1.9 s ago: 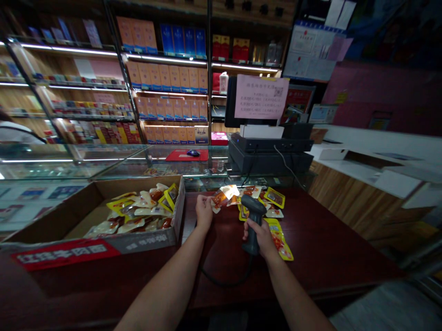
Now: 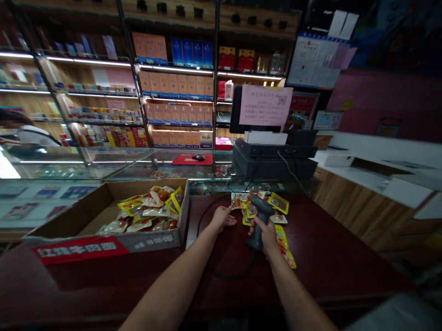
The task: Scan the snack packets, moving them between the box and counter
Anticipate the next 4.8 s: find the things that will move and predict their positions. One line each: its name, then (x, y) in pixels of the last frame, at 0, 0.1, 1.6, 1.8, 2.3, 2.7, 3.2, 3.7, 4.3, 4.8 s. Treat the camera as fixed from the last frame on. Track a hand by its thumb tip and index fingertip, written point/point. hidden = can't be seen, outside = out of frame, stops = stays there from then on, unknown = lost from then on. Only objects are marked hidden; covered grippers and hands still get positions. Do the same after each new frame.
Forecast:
black handheld barcode scanner: (261, 219) (262, 218) (253, 223) (253, 222) (233, 214) (199, 207) (236, 213) (270, 217) (259, 219) (252, 227)
white and orange snack packet: (238, 200) (238, 200) (218, 201) (219, 200) (199, 183) (161, 196) stops
small yellow snack packet: (255, 210) (255, 210) (255, 210) (255, 210) (255, 210) (255, 210) (255, 210) (256, 210) (232, 200) (222, 194)
left hand: (232, 205)/(232, 209) (234, 203)/(234, 206) (207, 202)/(206, 206) (207, 202)/(206, 207) (185, 186)/(184, 191) (150, 186)/(144, 186) (200, 195)/(197, 191) (250, 208)/(255, 214) (229, 209)/(221, 212) (222, 206)/(218, 211)
right hand: (253, 215)/(255, 218) (254, 215)/(256, 218) (246, 219)/(247, 218) (246, 220)/(247, 218) (224, 212)/(225, 207) (189, 206)/(192, 203) (228, 211)/(229, 207) (263, 217)/(263, 220) (253, 220)/(253, 222) (246, 225)/(245, 222)

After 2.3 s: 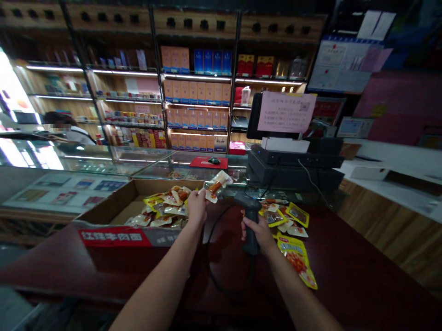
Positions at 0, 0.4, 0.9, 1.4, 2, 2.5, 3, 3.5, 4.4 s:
black handheld barcode scanner: (251, 221) (219, 210) (254, 219) (290, 227) (278, 229) (270, 236) (270, 237) (249, 225) (236, 220)
white and orange snack packet: (217, 186) (181, 196) (181, 194) (181, 194) (181, 194) (181, 194) (181, 194) (181, 194) hidden
small yellow snack packet: (273, 218) (273, 218) (273, 218) (274, 219) (250, 206) (239, 199) (238, 199) (214, 180) (191, 193)
left hand: (204, 188)/(203, 193) (173, 186)/(167, 185) (219, 198)/(216, 194) (267, 216)/(272, 223) (246, 215)/(237, 217) (239, 211)/(234, 215) (238, 211)/(233, 215) (213, 190)/(207, 195) (192, 189)/(190, 184)
right hand: (243, 218)/(243, 213) (210, 208)/(212, 206) (247, 217)/(247, 213) (283, 227)/(282, 231) (271, 228)/(271, 230) (264, 234)/(263, 231) (264, 234)/(262, 231) (241, 223)/(240, 219) (228, 218)/(228, 214)

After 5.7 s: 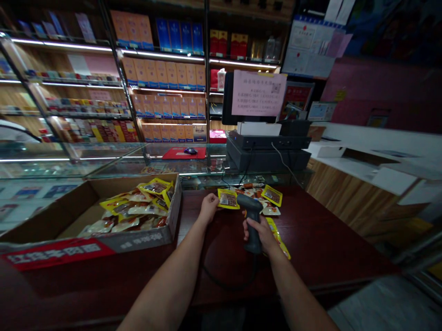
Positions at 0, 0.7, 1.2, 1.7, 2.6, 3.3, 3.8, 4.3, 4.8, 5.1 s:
black handheld barcode scanner: (253, 219) (251, 222) (247, 219) (202, 214) (248, 212) (258, 213) (254, 213) (254, 215) (234, 211) (199, 212)
small yellow snack packet: (229, 199) (222, 190) (220, 186) (151, 184) (148, 194) stops
white and orange snack packet: hidden hidden hidden (228, 193) (228, 193) (238, 200) (219, 198) (222, 198) (198, 184) (155, 184)
left hand: (221, 200)/(217, 202) (215, 196)/(214, 199) (212, 191)/(211, 194) (139, 188)/(139, 187) (226, 197)/(223, 194) (237, 202)/(232, 200) (215, 200)/(215, 200) (215, 201)/(217, 200) (192, 186)/(193, 185) (148, 187)/(150, 185)
right hand: (246, 218)/(245, 214) (244, 221)/(244, 218) (240, 216)/(239, 211) (194, 213)/(195, 207) (240, 210)/(240, 207) (251, 211)/(252, 213) (247, 212)/(248, 213) (247, 213)/(248, 212) (227, 211)/(226, 206) (191, 211)/(191, 206)

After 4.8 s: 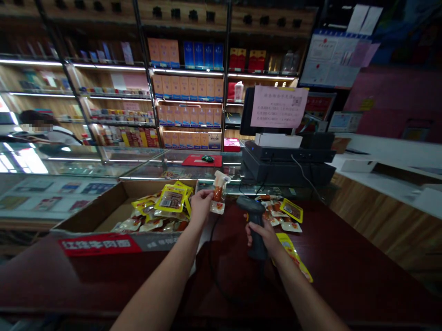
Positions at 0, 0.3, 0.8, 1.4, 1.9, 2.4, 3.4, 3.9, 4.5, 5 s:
black handheld barcode scanner: (255, 223) (221, 220) (219, 222) (289, 235) (304, 242) (306, 246) (264, 240) (262, 245) (248, 234) (214, 222)
white and orange snack packet: (219, 192) (181, 189) (176, 216) (176, 216) (176, 216) (176, 216) (176, 216) (176, 216) (176, 216) hidden
large yellow snack pouch: (293, 256) (293, 256) (293, 256) (271, 242) (281, 250) (245, 236) (225, 204) (226, 204) (218, 192) (173, 194)
left hand: (213, 194)/(213, 192) (175, 191)/(175, 190) (166, 194)/(165, 189) (272, 253)/(271, 254) (284, 256)/(286, 252) (260, 248)/(251, 240) (221, 205)/(219, 206) (221, 204)/(218, 207) (210, 192)/(208, 194) (164, 186)/(157, 179)
right hand: (248, 223)/(247, 217) (214, 219)/(214, 214) (212, 221)/(212, 215) (281, 232)/(281, 237) (296, 237)/(292, 233) (299, 243)/(294, 235) (258, 239)/(254, 234) (256, 242)/(253, 239) (242, 231)/(238, 225) (207, 220)/(205, 215)

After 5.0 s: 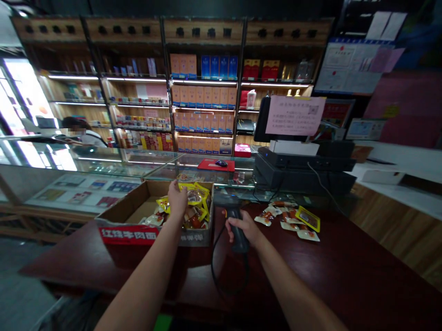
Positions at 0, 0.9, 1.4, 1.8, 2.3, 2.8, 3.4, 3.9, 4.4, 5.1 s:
black handheld barcode scanner: (235, 222) (301, 232) (297, 231) (294, 232) (294, 232) (289, 232) (241, 217) (258, 220) (326, 227) (315, 226)
white and orange snack packet: (267, 216) (273, 212) (261, 214) (252, 207) (253, 208) (250, 202) (198, 195) hidden hidden hidden
small yellow snack packet: (308, 219) (308, 219) (308, 219) (308, 219) (308, 219) (308, 219) (308, 219) (308, 219) (308, 219) (297, 215)
bunch of white snack packets: (291, 221) (291, 221) (291, 221) (291, 221) (291, 221) (291, 221) (291, 221) (291, 221) (291, 221) (300, 224)
left hand: (186, 186)/(181, 179) (270, 212)/(264, 211) (258, 219)/(253, 214) (250, 215)/(246, 211) (252, 215)/(246, 212) (249, 210)/(245, 206) (198, 189)/(194, 188) (217, 192)/(215, 190) (293, 214)/(286, 209) (295, 217)/(289, 211)
right hand: (228, 219)/(225, 214) (295, 227)/(293, 227) (291, 228)/(288, 223) (288, 229)/(285, 225) (287, 229)/(285, 226) (282, 227)/(279, 224) (235, 213)/(233, 209) (252, 217)/(250, 213) (320, 223)/(317, 224) (310, 224)/(307, 222)

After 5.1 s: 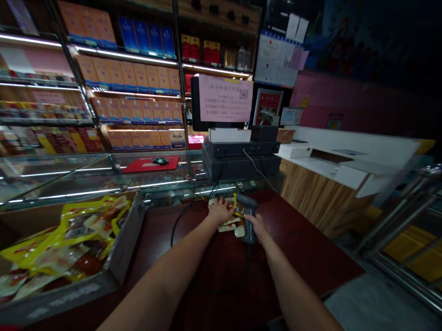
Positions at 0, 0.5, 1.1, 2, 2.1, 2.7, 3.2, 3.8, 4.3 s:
black handheld barcode scanner: (249, 215) (208, 228) (216, 226) (205, 237) (204, 238) (131, 253) (142, 249) (211, 226) (211, 225)
small yellow snack packet: (237, 205) (197, 220) (185, 207) (174, 203) (172, 201) (55, 215) (27, 244) stops
bunch of white snack packets: (229, 222) (180, 250) (153, 250) stops
left hand: (235, 208)/(231, 203) (193, 220)/(193, 214) (175, 212)/(175, 215) (170, 211)/(170, 213) (167, 210)/(167, 211) (48, 222)/(44, 226) (52, 226)/(50, 221) (182, 207)/(184, 207) (182, 215)/(177, 211)
right hand: (243, 215)/(242, 213) (203, 227)/(200, 223) (210, 226)/(209, 221) (198, 237)/(198, 231) (197, 237)/(196, 232) (116, 256)/(118, 246) (129, 251)/(130, 241) (206, 224)/(206, 219) (205, 222)/(205, 218)

